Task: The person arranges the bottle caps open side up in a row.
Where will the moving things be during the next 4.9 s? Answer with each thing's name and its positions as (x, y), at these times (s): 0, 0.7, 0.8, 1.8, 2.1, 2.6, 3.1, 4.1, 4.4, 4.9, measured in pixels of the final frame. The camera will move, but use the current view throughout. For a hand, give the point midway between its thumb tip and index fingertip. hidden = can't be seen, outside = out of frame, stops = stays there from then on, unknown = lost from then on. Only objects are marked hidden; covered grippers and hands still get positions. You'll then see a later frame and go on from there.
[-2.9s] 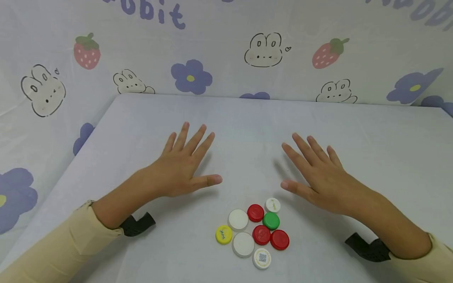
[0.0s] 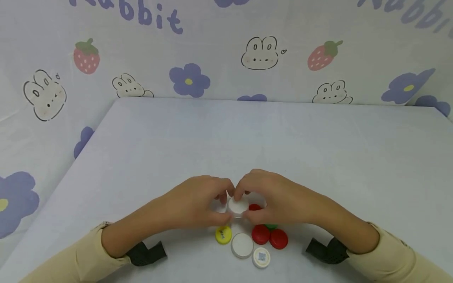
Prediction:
plain white bottle cap: (238, 206) (234, 181) (234, 182) (231, 186) (230, 177) (229, 169) stops
left hand: (235, 202) (238, 180) (238, 179) (233, 183) (232, 175) (232, 168) (230, 169) (235, 214) (237, 236) (237, 238)
right hand: (243, 203) (241, 176) (240, 174) (240, 183) (239, 176) (239, 170) (237, 171) (251, 205) (251, 237) (249, 241)

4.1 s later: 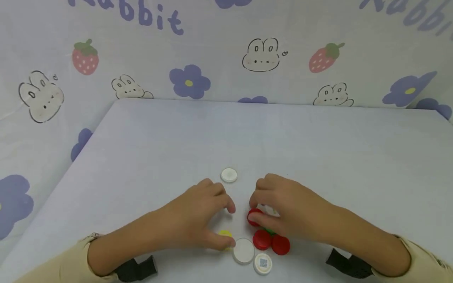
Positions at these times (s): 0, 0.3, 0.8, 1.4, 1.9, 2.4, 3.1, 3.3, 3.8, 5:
plain white bottle cap: (243, 251) (243, 251) (243, 252) (243, 252) (245, 239) (249, 204) (251, 198) (252, 203) (249, 203) (249, 174)
left hand: (236, 218) (239, 241) (238, 243) (240, 244) (242, 230) (247, 202) (249, 195) (249, 201) (246, 200) (246, 172)
right hand: (253, 209) (253, 242) (251, 246) (250, 245) (249, 234) (251, 200) (252, 186) (252, 191) (249, 199) (252, 173)

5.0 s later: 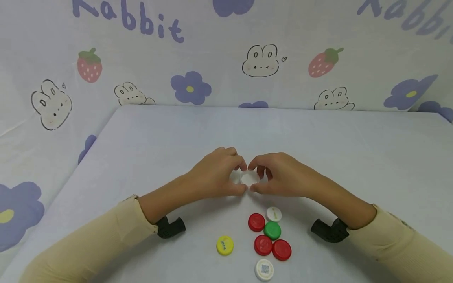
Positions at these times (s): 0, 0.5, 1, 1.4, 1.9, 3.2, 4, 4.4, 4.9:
left hand: (247, 177) (247, 173) (247, 175) (246, 176) (245, 175) (252, 217) stops
right hand: (253, 178) (253, 174) (253, 176) (252, 177) (253, 176) (259, 217) stops

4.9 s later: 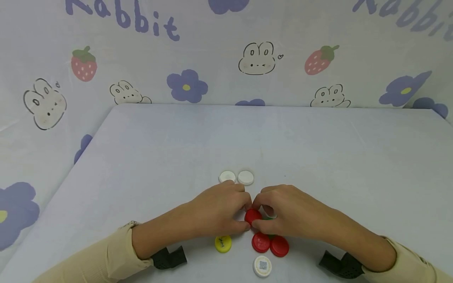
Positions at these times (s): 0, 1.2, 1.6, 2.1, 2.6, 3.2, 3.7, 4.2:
red bottle cap: (253, 217) (258, 188) (258, 180) (256, 180) (257, 191) (264, 189) (262, 182) (263, 177)
left hand: (250, 212) (257, 187) (260, 180) (258, 179) (258, 188) (261, 186) (260, 179) (260, 175)
right hand: (256, 213) (261, 187) (262, 178) (265, 175) (260, 190) (266, 189) (265, 181) (266, 177)

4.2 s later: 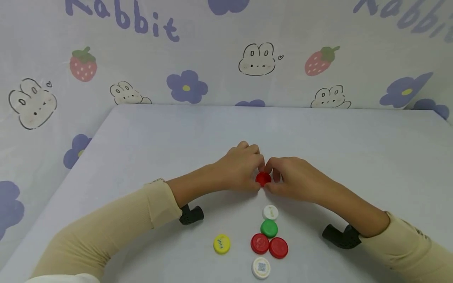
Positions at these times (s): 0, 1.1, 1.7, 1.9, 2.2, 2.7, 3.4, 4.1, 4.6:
yellow bottle cap: (222, 244) (222, 244) (222, 244) (222, 244) (222, 244) (222, 244) (223, 244) (224, 242) (228, 229)
left hand: (260, 177) (260, 176) (256, 175) (246, 186) (234, 208) (225, 233) (225, 236) (225, 236) (231, 224)
right hand: (266, 178) (264, 178) (266, 178) (267, 181) (259, 201) (245, 235) (234, 236) (236, 235) (238, 225)

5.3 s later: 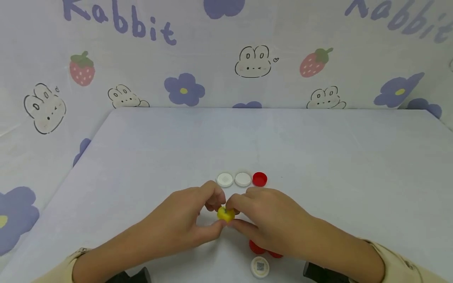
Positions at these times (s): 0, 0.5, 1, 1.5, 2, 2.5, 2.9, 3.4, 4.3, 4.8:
yellow bottle cap: (226, 214) (225, 208) (224, 204) (226, 204) (228, 196) (239, 199) (256, 201) (268, 193) (273, 180) (273, 179)
left hand: (227, 207) (226, 201) (228, 199) (231, 199) (232, 192) (240, 197) (254, 198) (264, 189) (268, 177) (268, 177)
right hand: (233, 214) (229, 205) (231, 198) (236, 194) (235, 194) (243, 199) (258, 199) (270, 191) (273, 180) (273, 179)

